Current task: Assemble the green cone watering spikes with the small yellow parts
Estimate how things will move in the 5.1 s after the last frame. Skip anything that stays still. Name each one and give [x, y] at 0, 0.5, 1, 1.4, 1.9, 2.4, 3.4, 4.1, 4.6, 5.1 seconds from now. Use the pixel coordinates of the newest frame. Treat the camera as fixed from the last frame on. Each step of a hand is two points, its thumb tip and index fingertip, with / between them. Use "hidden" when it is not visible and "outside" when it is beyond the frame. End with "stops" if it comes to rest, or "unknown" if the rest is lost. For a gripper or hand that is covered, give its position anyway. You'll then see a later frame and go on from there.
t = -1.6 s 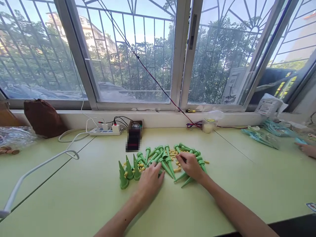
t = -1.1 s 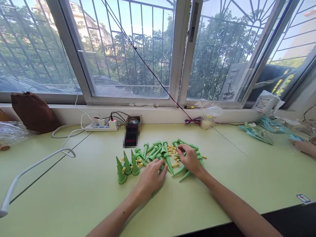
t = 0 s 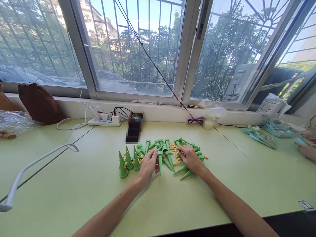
green cone watering spike: [160, 161] [162, 164] [163, 165] [163, 164] [164, 164] [165, 165] [168, 163] [167, 163] [167, 163] [165, 166]
small yellow valve part: hidden hidden hidden hidden hidden [174, 150] [170, 158] stops
left hand: [162, 149]/[159, 156] [164, 150]/[162, 157] [165, 150]/[163, 158] [165, 151]/[165, 159] [165, 151]/[163, 160] [163, 150]/[160, 158] [165, 152]/[163, 166] [164, 152]/[163, 165] [165, 152]/[163, 168] [165, 152]/[161, 168]
right hand: [180, 153]/[176, 152] [177, 155]/[176, 158] [177, 155]/[176, 158] [176, 156]/[177, 159] [177, 156]/[176, 158] [175, 151]/[173, 154] [171, 159]/[170, 160] [171, 158]/[169, 160] [171, 159]/[169, 161] [170, 160]/[170, 163]

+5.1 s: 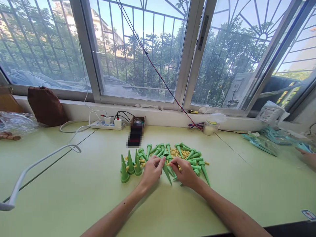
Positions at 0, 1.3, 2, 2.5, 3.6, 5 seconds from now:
green cone watering spike: [166, 170] [165, 172] [165, 176] [164, 177] [165, 176] [168, 172]
left hand: [167, 157]/[162, 173] [166, 157]/[161, 171] [166, 159]/[159, 172] [167, 159]/[161, 172] [168, 163]/[164, 170] [168, 166]/[167, 166]
right hand: [171, 164]/[171, 168] [169, 168]/[167, 164] [168, 169]/[169, 170] [168, 169]/[174, 175] [169, 167]/[174, 173] [171, 164]/[174, 170]

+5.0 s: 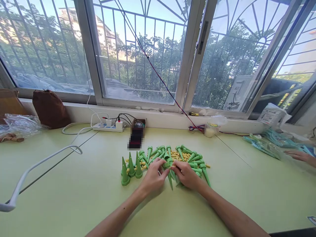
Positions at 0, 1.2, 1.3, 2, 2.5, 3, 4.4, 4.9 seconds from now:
right hand: [172, 167]/[175, 172] [172, 167]/[175, 173] [172, 167]/[175, 173] [172, 167]/[174, 173] [171, 167]/[174, 173] [172, 167]/[175, 173] [172, 165]/[179, 174] [172, 167]/[171, 168]

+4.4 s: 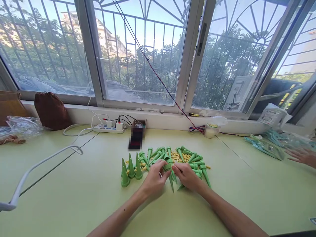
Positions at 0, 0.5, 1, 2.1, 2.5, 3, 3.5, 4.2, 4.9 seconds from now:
right hand: [172, 166]/[179, 175] [172, 168]/[171, 169] [172, 166]/[176, 174] [173, 165]/[175, 172] [173, 165]/[177, 172] [173, 166]/[172, 169] [173, 169]/[170, 166] [172, 169]/[170, 168] [172, 168]/[172, 171]

